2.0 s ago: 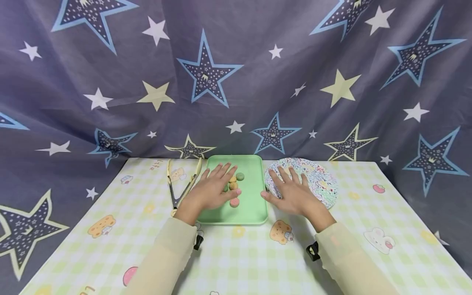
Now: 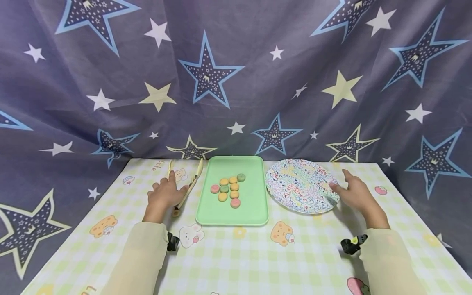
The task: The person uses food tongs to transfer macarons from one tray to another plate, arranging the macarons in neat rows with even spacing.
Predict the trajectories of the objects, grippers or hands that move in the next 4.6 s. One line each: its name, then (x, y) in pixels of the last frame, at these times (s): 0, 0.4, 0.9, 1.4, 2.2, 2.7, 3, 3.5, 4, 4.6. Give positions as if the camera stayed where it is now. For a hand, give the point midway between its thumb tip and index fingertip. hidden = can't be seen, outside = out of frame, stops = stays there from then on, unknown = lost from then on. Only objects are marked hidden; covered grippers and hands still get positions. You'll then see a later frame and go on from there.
yellow-tipped food tongs: (182, 185) (182, 185) (185, 182) (184, 182) (182, 177) (184, 175) (185, 174) (191, 172) (194, 176) (191, 184)
left hand: (175, 177) (175, 177) (175, 178) (174, 182) (172, 183) (175, 181) (175, 179) (178, 176) (182, 178) (178, 186)
right hand: (329, 175) (337, 179) (339, 184) (338, 185) (335, 188) (333, 192) stops

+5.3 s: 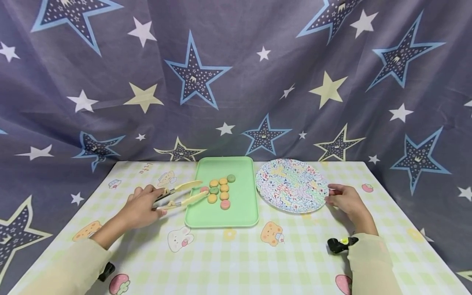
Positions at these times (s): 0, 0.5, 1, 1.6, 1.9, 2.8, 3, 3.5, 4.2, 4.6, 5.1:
yellow-tipped food tongs: (176, 197) (178, 197) (178, 197) (181, 190) (188, 183) (220, 176) (224, 175) (238, 175) (249, 175) stops
pink macaron: (204, 190) (204, 190) (205, 189) (207, 179) (213, 174) (242, 168) (246, 168) (260, 169) (270, 169) (268, 171) (267, 173)
left hand: (163, 198) (165, 197) (166, 197) (167, 190) (172, 184) (204, 177) (209, 177) (224, 177) (236, 175) stops

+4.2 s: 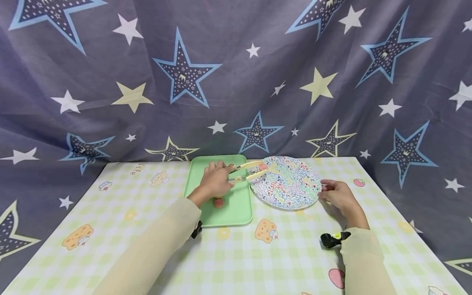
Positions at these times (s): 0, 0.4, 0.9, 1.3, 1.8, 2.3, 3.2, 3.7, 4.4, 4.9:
yellow-tipped food tongs: (242, 173) (241, 174) (241, 174) (240, 172) (227, 167) (214, 170) (191, 188) (181, 196) (178, 205) (178, 205)
left hand: (229, 174) (229, 173) (230, 173) (228, 171) (215, 167) (201, 170) (178, 189) (167, 198) (162, 206) (163, 206)

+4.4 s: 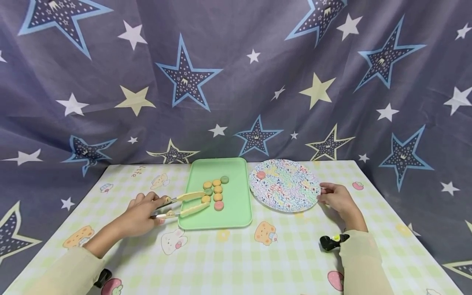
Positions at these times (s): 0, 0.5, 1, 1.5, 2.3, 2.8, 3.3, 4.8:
yellow-tipped food tongs: (178, 206) (179, 206) (179, 206) (181, 204) (192, 186) (206, 177) (223, 173) (248, 174)
yellow macaron: (206, 199) (206, 199) (206, 199) (207, 197) (218, 177) (232, 169) (249, 165) (270, 170)
left hand: (163, 207) (164, 207) (165, 207) (165, 204) (176, 187) (192, 178) (210, 173) (235, 173)

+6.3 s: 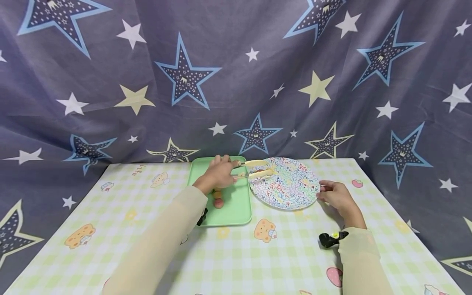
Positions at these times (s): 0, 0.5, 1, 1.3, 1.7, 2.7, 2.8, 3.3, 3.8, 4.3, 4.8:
yellow-tipped food tongs: (246, 170) (229, 169) (214, 174) (204, 179) (191, 186) (183, 195) (183, 195) (183, 197) (183, 197) (185, 190) (195, 181)
green macaron: (208, 190) (208, 190) (208, 190) (208, 190) (208, 190) (208, 190) (208, 190) (209, 189) (209, 189) (210, 181) (220, 175)
left hand: (233, 170) (217, 170) (200, 176) (191, 180) (179, 188) (169, 195) (169, 196) (169, 198) (167, 197) (168, 190) (179, 181)

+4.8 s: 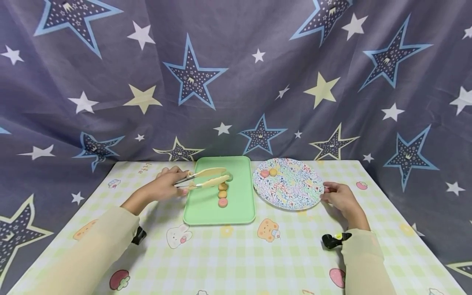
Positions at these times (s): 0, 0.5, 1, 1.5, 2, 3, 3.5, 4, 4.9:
yellow-tipped food tongs: (200, 179) (222, 173) (243, 170) (257, 171) (263, 174) (260, 172) (250, 169) (223, 172) (189, 185)
green macaron: (225, 174) (247, 166) (266, 165) (279, 166) (283, 169) stops
left hand: (184, 180) (208, 172) (227, 171) (243, 171) (249, 172) (248, 170) (233, 170) (208, 174) (177, 185)

